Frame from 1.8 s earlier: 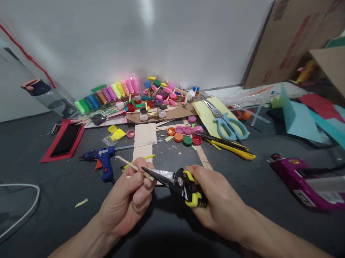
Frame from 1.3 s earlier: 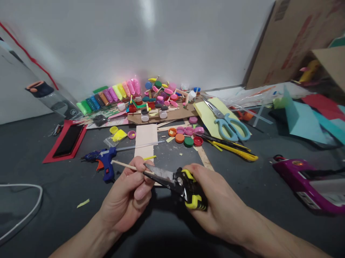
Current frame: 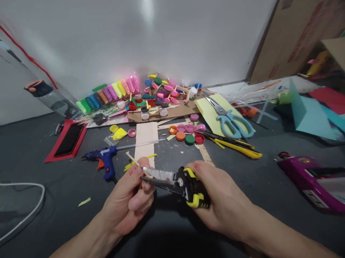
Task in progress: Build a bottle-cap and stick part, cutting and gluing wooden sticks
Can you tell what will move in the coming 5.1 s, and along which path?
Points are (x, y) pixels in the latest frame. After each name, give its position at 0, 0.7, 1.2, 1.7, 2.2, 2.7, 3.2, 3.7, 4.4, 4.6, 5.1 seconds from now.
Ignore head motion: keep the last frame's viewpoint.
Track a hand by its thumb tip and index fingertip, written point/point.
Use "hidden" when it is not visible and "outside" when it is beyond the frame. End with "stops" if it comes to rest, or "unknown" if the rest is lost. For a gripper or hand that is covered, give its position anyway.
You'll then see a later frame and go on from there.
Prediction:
black and yellow snips: (184, 183) (186, 185) (187, 184) (188, 179) (189, 183) (193, 181) (191, 180) stops
long wooden stick: (137, 163) (135, 161) (137, 162) (139, 163) (133, 160) (114, 155) (105, 159) (96, 157) (131, 161) (135, 161) (134, 163)
left hand: (151, 168)/(145, 179) (144, 162)/(144, 178) (148, 163)/(147, 179) (150, 163)/(149, 176) (147, 161)/(145, 171) (141, 160)/(141, 169) (138, 161)/(139, 167) (138, 160)/(139, 167) (146, 161)/(146, 168) (148, 163)/(147, 172) (146, 164)/(144, 169)
right hand: (195, 191)/(185, 180) (195, 194)/(185, 180) (203, 190)/(189, 177) (208, 184)/(194, 170) (201, 187)/(189, 173) (211, 185)/(196, 172) (204, 183)/(193, 172) (207, 184)/(194, 172) (202, 184)/(192, 172) stops

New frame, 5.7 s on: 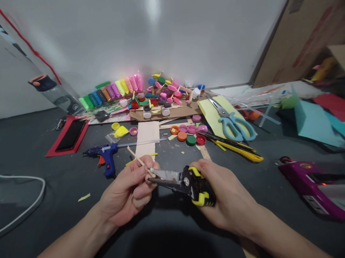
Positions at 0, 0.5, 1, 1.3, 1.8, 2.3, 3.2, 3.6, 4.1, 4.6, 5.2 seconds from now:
black and yellow snips: (190, 183) (189, 185) (190, 184) (191, 184) (192, 182) (188, 185) (189, 181) (188, 183) (193, 180) (189, 182) (195, 177)
left hand: (150, 165)/(147, 171) (150, 170)/(148, 173) (151, 170)/(150, 172) (152, 170)/(151, 172) (149, 169)/(147, 172) (152, 172)/(148, 175) (149, 166)/(146, 172) stops

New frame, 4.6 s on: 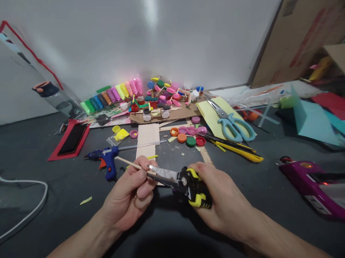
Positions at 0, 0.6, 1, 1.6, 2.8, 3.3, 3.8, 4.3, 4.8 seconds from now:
black and yellow snips: (188, 183) (194, 178) (190, 184) (188, 188) (201, 162) (208, 172) stops
long wooden stick: (135, 166) (135, 166) (134, 164) (137, 163) (137, 164) (141, 174) (154, 164) (149, 179) (153, 177)
left hand: (148, 168)/(144, 171) (148, 170)/(145, 174) (147, 164)/(146, 176) (149, 166)/(148, 177) (160, 169)/(153, 175) (169, 182)/(161, 180) (167, 189)/(162, 180) (146, 174)/(150, 171) (147, 172)/(155, 168)
right hand: (197, 193)/(188, 180) (197, 189)/(190, 177) (200, 188)/(190, 174) (200, 195)/(188, 181) (198, 174)/(205, 157) (174, 201)/(174, 190) (187, 172)/(186, 178) (224, 127)/(228, 128) (233, 125)/(233, 128)

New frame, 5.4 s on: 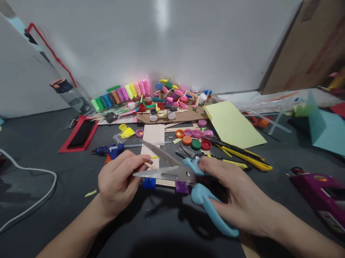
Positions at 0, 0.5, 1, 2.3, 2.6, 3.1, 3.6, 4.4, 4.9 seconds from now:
light blue scissors: (195, 181) (188, 185) (194, 177) (202, 168) (196, 176) (193, 180) (198, 173) (193, 179) (198, 167)
long wooden stick: (149, 165) (140, 153) (146, 166) (148, 163) (145, 159) (142, 158) (148, 162) (142, 157) (147, 161)
right hand: (194, 188)/(197, 181) (194, 190)/(195, 190) (196, 183)/(197, 185) (211, 173)/(215, 180) (207, 182)/(209, 183) (203, 183)/(210, 189) (206, 178)/(211, 183) (204, 184)/(211, 190) (209, 174)/(215, 181)

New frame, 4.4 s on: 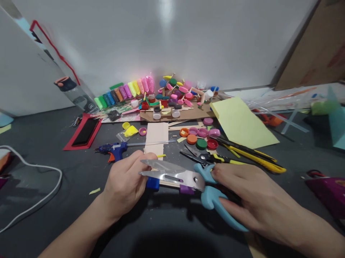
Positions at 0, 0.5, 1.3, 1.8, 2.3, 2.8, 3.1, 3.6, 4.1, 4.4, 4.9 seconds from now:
light blue scissors: (202, 183) (207, 171) (203, 183) (258, 129) (265, 140) stops
long wooden stick: (147, 158) (151, 161) (142, 153) (151, 163) (164, 180) (149, 168) (154, 168) (161, 140) (138, 150) (140, 152) (155, 141)
left hand: (147, 163)/(158, 162) (150, 161)/(155, 164) (147, 162)/(155, 162) (152, 164)/(159, 157) (163, 179)/(174, 174) (162, 183)/(171, 175) (160, 178)/(170, 169) (169, 169)/(170, 170) (158, 160)/(159, 171) (159, 163)/(158, 174) (154, 154)/(164, 162)
right hand: (213, 188)/(221, 195) (218, 177)/(225, 185) (212, 187)/(222, 197) (258, 136)/(269, 145) (249, 135)/(244, 133) (165, 208)/(170, 206) (172, 199)/(169, 204) (167, 187)/(171, 179) (161, 195)/(168, 199) (159, 199)/(166, 209) (163, 184)/(173, 192)

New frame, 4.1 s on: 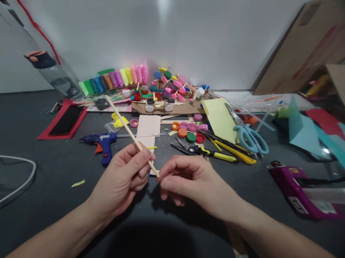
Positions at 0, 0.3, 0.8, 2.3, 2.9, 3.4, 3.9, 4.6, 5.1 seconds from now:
long wooden stick: (133, 137) (135, 139) (151, 128) (167, 132) (171, 128) (165, 132) (160, 141) (157, 140) (155, 133)
short wooden stick pieces: hidden hidden (141, 170) hidden hidden (166, 173) (163, 175) stops
left hand: (153, 147)/(153, 158) (155, 149)/(152, 161) (147, 143)/(158, 151) (156, 153)/(164, 151) (174, 165)/(168, 173) (171, 159)/(166, 170) (170, 159)/(162, 170) (169, 160)/(159, 170) (170, 162)/(159, 170)
right hand: (156, 180)/(161, 184) (153, 184)/(159, 194) (158, 169)/(166, 178) (158, 171)/(168, 182) (169, 172)/(182, 184) (164, 177)/(179, 193) (164, 184)/(171, 192) (162, 180)/(168, 186) (165, 177)/(174, 189)

